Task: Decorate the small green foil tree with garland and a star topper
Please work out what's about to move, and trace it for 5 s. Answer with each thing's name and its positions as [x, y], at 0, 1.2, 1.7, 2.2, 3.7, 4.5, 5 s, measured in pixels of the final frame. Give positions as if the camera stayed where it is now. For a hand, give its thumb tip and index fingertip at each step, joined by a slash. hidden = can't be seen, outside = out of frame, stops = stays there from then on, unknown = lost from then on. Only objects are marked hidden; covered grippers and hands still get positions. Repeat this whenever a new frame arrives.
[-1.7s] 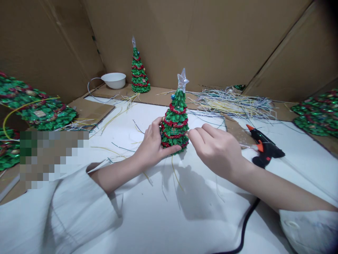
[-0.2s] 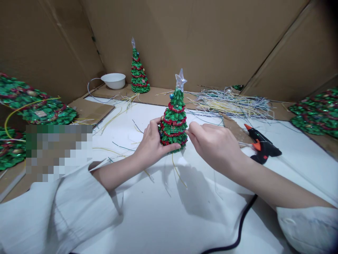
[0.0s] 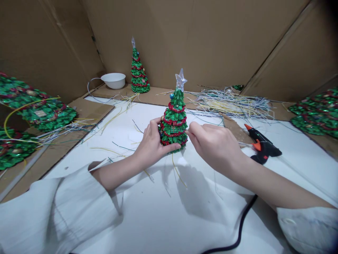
right hand: [193, 131]/[194, 137] [195, 131]/[194, 138] [201, 134]/[192, 141] [197, 132]/[191, 138] [189, 132]/[186, 134] [188, 129]/[193, 133] [188, 129]/[190, 133]

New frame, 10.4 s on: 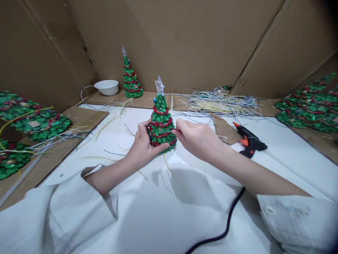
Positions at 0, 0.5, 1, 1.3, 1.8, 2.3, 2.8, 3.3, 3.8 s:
small green foil tree with red garland and star: [161, 124] [164, 128] [161, 130] stops
thin pointed metal tweezers: [174, 130] [186, 125] [197, 122] [193, 128] [194, 130] [192, 130] [191, 132] [209, 137] [209, 137]
few yellow wire strands: [74, 130] [74, 130] [74, 130] [74, 130] [74, 130] [74, 130] [72, 113] [70, 91] [68, 61]
left hand: [168, 145]/[153, 125] [163, 148]/[160, 122] [161, 145]/[160, 122] [164, 133]/[159, 118] [167, 134]/[160, 119] [167, 135]/[163, 117] [101, 123]/[102, 127] [98, 132]/[101, 134] [42, 99]/[48, 98]
right hand: [176, 130]/[177, 131] [182, 127]/[185, 130] [195, 121]/[195, 118] [194, 128]/[192, 126] [194, 130]/[190, 128] [191, 131]/[191, 128] [191, 132]/[191, 129] [199, 124]/[202, 123] [242, 57]/[228, 68]

